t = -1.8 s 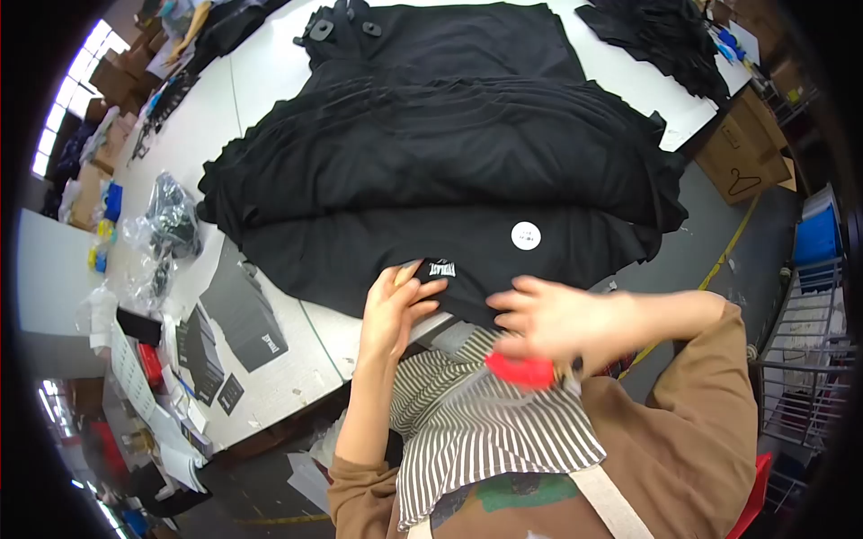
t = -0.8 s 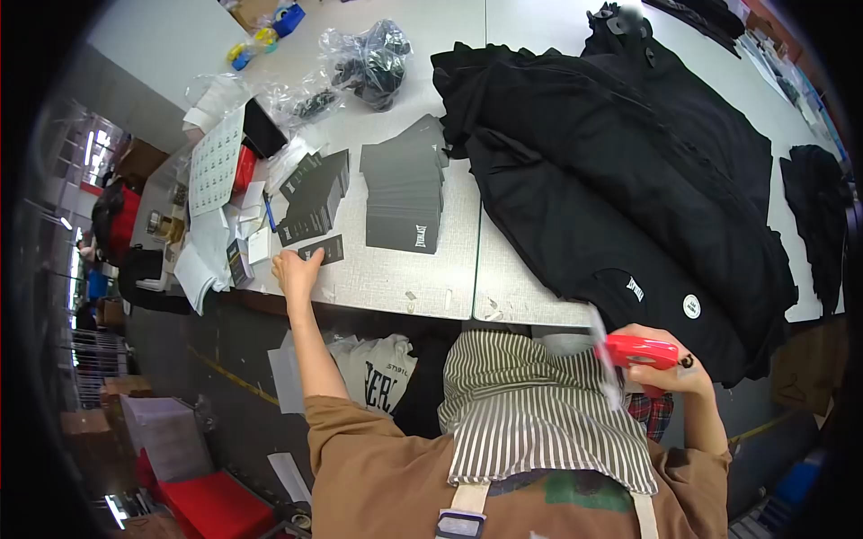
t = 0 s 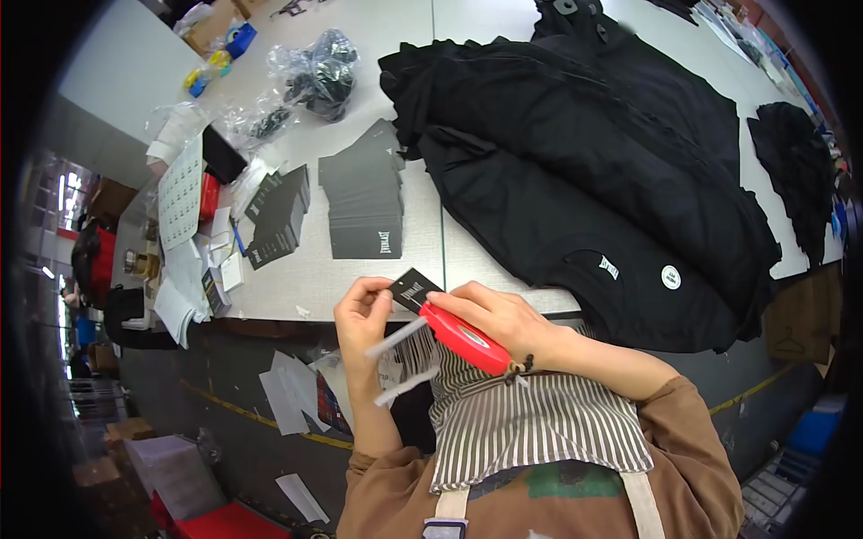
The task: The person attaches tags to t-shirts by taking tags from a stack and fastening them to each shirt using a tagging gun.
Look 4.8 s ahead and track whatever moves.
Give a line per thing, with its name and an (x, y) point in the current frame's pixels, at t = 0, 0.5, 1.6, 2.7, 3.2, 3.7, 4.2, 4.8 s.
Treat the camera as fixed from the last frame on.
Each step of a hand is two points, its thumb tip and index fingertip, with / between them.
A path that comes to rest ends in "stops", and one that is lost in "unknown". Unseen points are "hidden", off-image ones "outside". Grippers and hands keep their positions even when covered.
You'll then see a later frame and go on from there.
red tagging gun: (465, 340) (515, 277) (522, 325) (645, 292) (598, 326) (575, 328) (593, 312) (617, 362)
small dark tag: (414, 290) (455, 267) hidden (633, 269) hidden hidden hidden (564, 290)
large gray tag: (365, 243) (365, 243) (358, 250) (610, 297) hidden hidden hidden (550, 326)
left hand: (388, 297)/(393, 286) (426, 235)/(388, 199) (336, 261)/(324, 258) (563, 286)/(559, 280) (555, 283)/(559, 274) (549, 277)/(550, 273) (554, 303)/(560, 294) (534, 290)/(532, 297)
right hand: (468, 342)/(436, 293) (497, 300)/(483, 244) (515, 352)/(489, 305) (638, 304)/(627, 254) (579, 337)/(587, 285) (566, 336)/(575, 284) (578, 330)/(583, 280) (619, 357)/(617, 328)

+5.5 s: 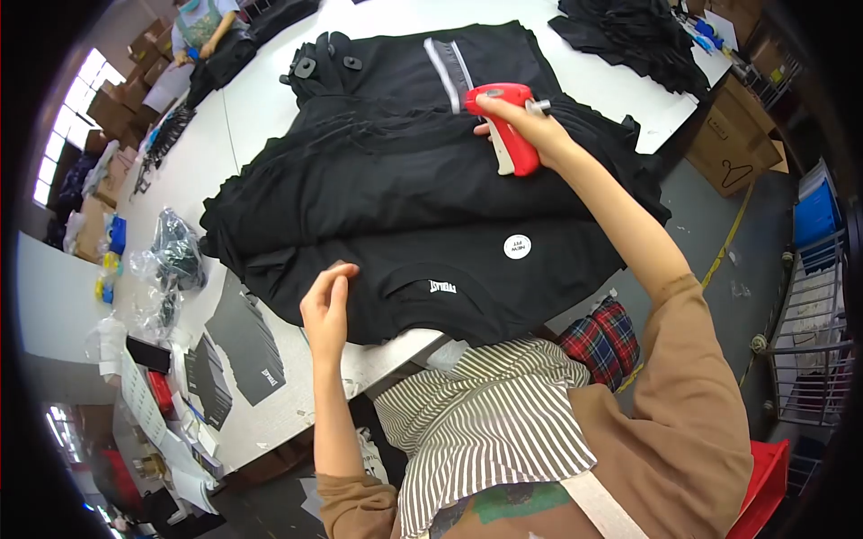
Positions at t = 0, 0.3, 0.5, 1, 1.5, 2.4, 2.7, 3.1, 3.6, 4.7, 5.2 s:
red tagging gun: (506, 119) (488, 110) (497, 184) (404, 371) (348, 401) (317, 396) (345, 382) (357, 403) (456, 324) (418, 332) (466, 351)
small dark tag: hidden hidden hidden (218, 413) (224, 408) hidden hidden (330, 370) (408, 337) hidden (370, 344)
large gray tag: (262, 383) (262, 383) (262, 383) (262, 383) (262, 383) (262, 383) (268, 379) (312, 381) (416, 372) hidden (386, 369)
black t-shirt: hidden hidden (422, 170) (421, 273) (421, 273) (421, 273) (421, 273) (421, 273) (421, 273) (421, 261) (417, 264)
left hand: (349, 281)/(351, 266) (283, 261)/(274, 254) (259, 260)/(251, 252) (228, 390)/(225, 393) (215, 417)/(217, 415) (287, 395)/(292, 391) (257, 392)/(248, 395) (299, 381)/(305, 385) (383, 328)/(381, 321) (385, 329)/(380, 320) (348, 341)/(353, 348)
right hand: (483, 95)/(479, 108) (469, 84)/(466, 105) (482, 192)/(469, 187) (405, 395)/(389, 385) (355, 422)/(320, 406) (326, 405)/(282, 377) (352, 403)/(312, 371) (363, 402)/(318, 379) (442, 358)/(413, 323) (419, 345)/(390, 308) (476, 348)/(431, 329)

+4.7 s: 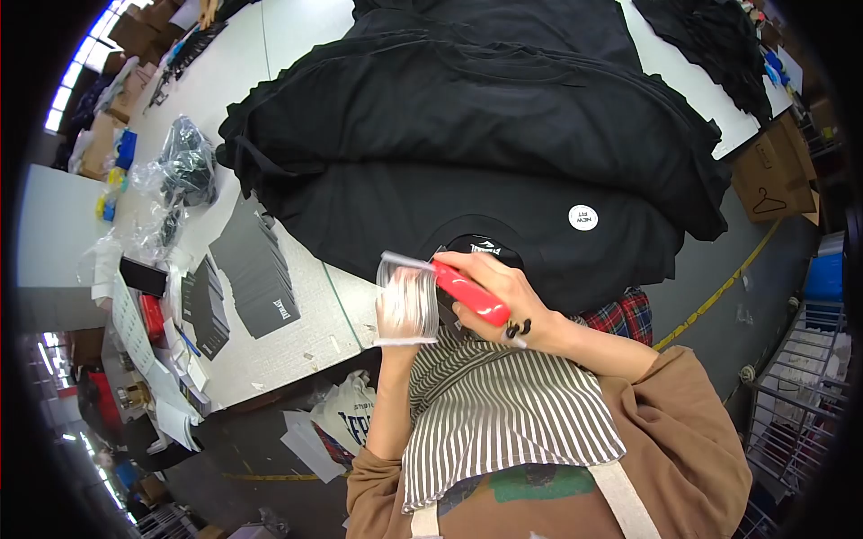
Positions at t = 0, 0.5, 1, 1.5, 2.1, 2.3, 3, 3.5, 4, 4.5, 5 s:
red tagging gun: (471, 294) (539, 331) (580, 351) (597, 60) (562, 348) (526, 343) (367, 372) (336, 352) (392, 337) (396, 375) (469, 341)
small dark tag: hidden hidden hidden hidden (208, 351) (208, 351) (210, 351) (234, 355) (272, 359) (331, 362) (398, 343)
large gray tag: (271, 315) (271, 315) (271, 315) (271, 315) (271, 315) (271, 315) (271, 315) (271, 315) (272, 319) (310, 344) (381, 351)
black t-shirt: (475, 209) (481, 213) (494, 220) (486, 216) hidden hidden hidden hidden hidden hidden hidden
left hand: (427, 282)/(425, 270) (384, 292)/(388, 300) (453, 246)/(465, 247) (317, 166)/(303, 171) (187, 204)/(180, 196) (196, 280)/(192, 280) (211, 352)/(208, 349) (300, 340)/(301, 348) (284, 316)/(241, 325) (276, 340)/(278, 336) (402, 317)/(400, 306)
right hand: (466, 308)/(445, 260) (544, 327)/(509, 300) (591, 355)/(559, 335) (580, 27)/(567, 46) (563, 374)/(546, 352) (525, 378)/(508, 360) (374, 394)/(331, 371) (346, 377)/(294, 342) (396, 363)/(352, 320) (401, 378)/(346, 349) (453, 354)/(423, 298)

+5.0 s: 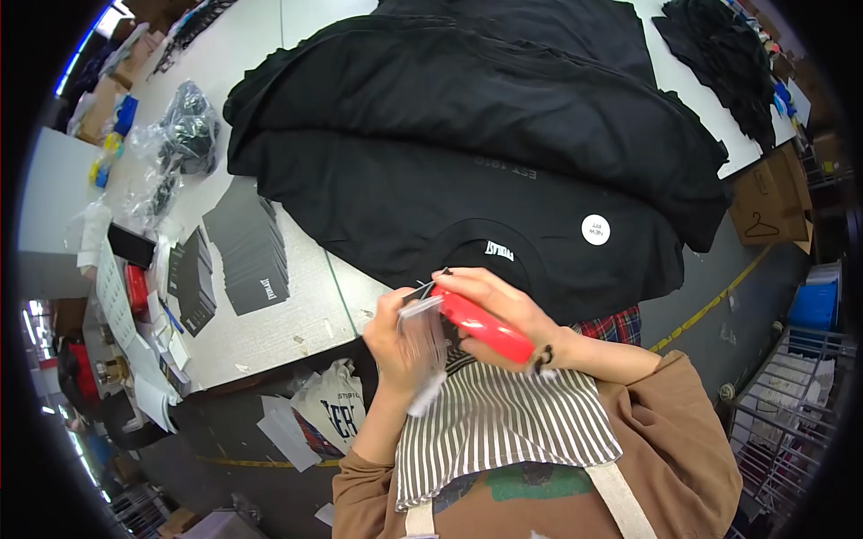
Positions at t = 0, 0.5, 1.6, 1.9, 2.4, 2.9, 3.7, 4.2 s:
red tagging gun: (484, 326) (540, 301) (483, 302) (558, 277) (579, 393) (640, 108) (638, 79) (626, 150)
small dark tag: (409, 325) (483, 304) (446, 286) (437, 281) (521, 277) hidden hidden hidden
large gray tag: (385, 335) (479, 343) (470, 309) (468, 300) (537, 317) hidden hidden hidden
stack of black t-shirts: (485, 92) (485, 92) (485, 92) (485, 92) (485, 92) (485, 92) (485, 107) (473, 150)
black t-shirt: (479, 202) (479, 202) (492, 209) (492, 200) (511, 210) (519, 204) stops
left hand: (413, 298)/(411, 287) (442, 275)/(439, 263) (444, 278)/(448, 277) (417, 286)/(416, 285) (489, 252)/(492, 268) (442, 111)/(437, 95) (373, 10)/(359, 25) (329, 68)/(304, 77)
right hand: (464, 340)/(443, 278) (525, 329)/(503, 269) (478, 305)/(460, 259) (529, 314)/(512, 255) (608, 366)/(585, 342) (621, 106)/(614, 109) (639, 50)/(624, 74) (626, 129)/(629, 136)

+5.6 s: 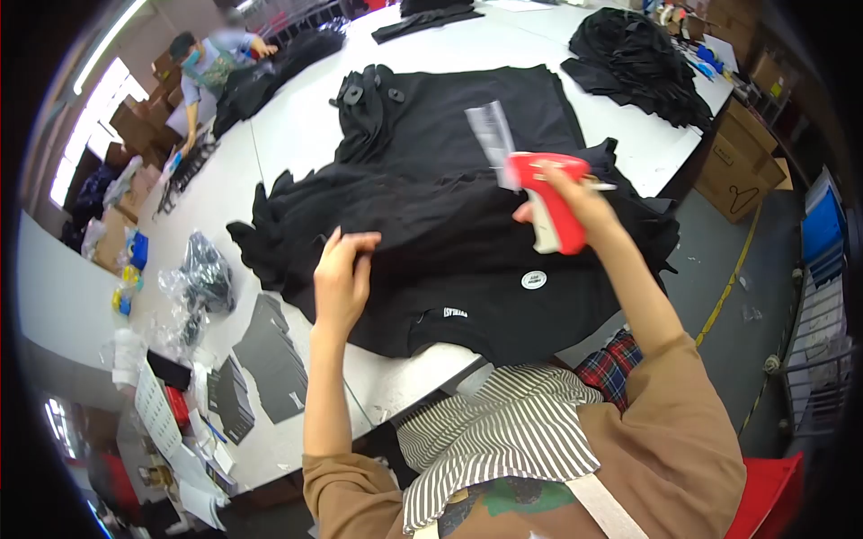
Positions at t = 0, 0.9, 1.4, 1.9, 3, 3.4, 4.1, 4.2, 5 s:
red tagging gun: (550, 191) (443, 317) (409, 364) (403, 391) (410, 386) (412, 409) (476, 331) (482, 328) (437, 354)
small dark tag: hidden hidden (254, 436) (254, 436) hidden hidden (427, 339) (435, 341) (421, 360)
large gray tag: (283, 403) (283, 403) (283, 403) (283, 403) (292, 404) (300, 401) (424, 366) (436, 374) (431, 374)
left hand: (365, 258)/(372, 246) (237, 397)/(226, 393) (240, 431)/(231, 441) (255, 443)/(252, 451) (281, 406)/(272, 412) (282, 410)/(284, 410) (404, 344)/(409, 341) (407, 339)/(409, 336) (402, 337)/(408, 335)
right hand: (547, 163)/(527, 183) (430, 305)/(422, 317) (399, 368)/(385, 351) (401, 407)/(376, 390) (414, 413)/(379, 377) (415, 421)/(368, 397) (462, 357)/(436, 316) (471, 354)/(446, 311) (446, 363)/(414, 325)

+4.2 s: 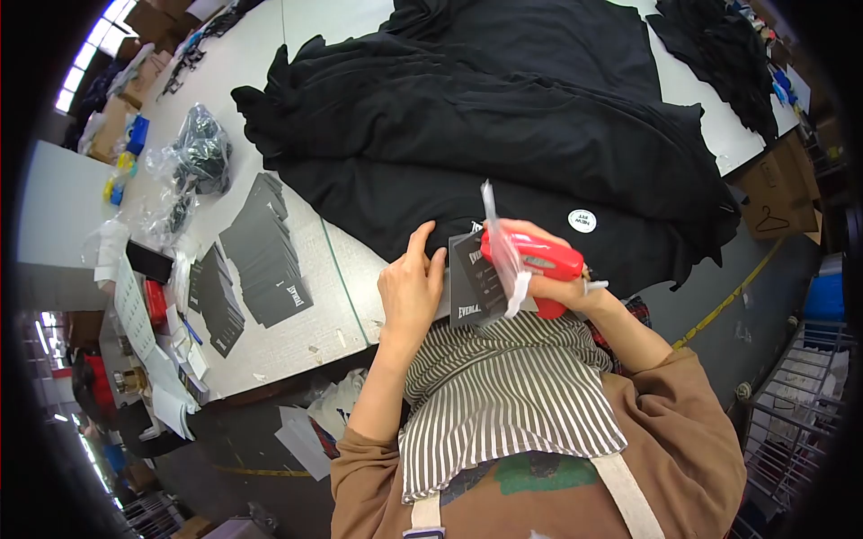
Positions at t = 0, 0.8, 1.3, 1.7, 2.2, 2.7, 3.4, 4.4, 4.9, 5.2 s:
red tagging gun: (537, 260) (468, 278) (516, 254) (528, 318) (601, 166) (599, 97) (601, 94) (524, 336) (422, 320) (438, 309)
small dark tag: (475, 263) (448, 281) (435, 291) (429, 248) hidden hidden hidden hidden hidden hidden
large gray tag: (467, 305) (453, 301) (431, 312) (417, 296) hidden hidden hidden hidden hidden hidden
small dark tag: hidden hidden hidden (223, 345) (223, 345) (223, 345) (226, 338) (342, 309) (335, 325) (330, 337)
black t-shirt: (458, 199) (485, 202) (489, 199) (496, 208) (491, 215) (480, 211) (480, 211) hidden hidden hidden
left hand: (432, 251)/(434, 247) (426, 248)/(433, 245) (415, 268)/(415, 270) (436, 259)/(439, 267) (460, 237)/(470, 232) (286, 323)/(290, 313) (229, 343)/(222, 354) (331, 289)/(332, 286) (395, 318)/(386, 300) (312, 287)/(270, 289)
right hand: (517, 290)/(495, 228) (473, 290)/(450, 237) (503, 278)/(486, 227) (543, 315)/(530, 283) (590, 170)/(567, 170) (595, 62)/(571, 76) (590, 58)/(573, 74) (518, 372)/(489, 334) (420, 340)/(377, 286) (432, 341)/(396, 280)

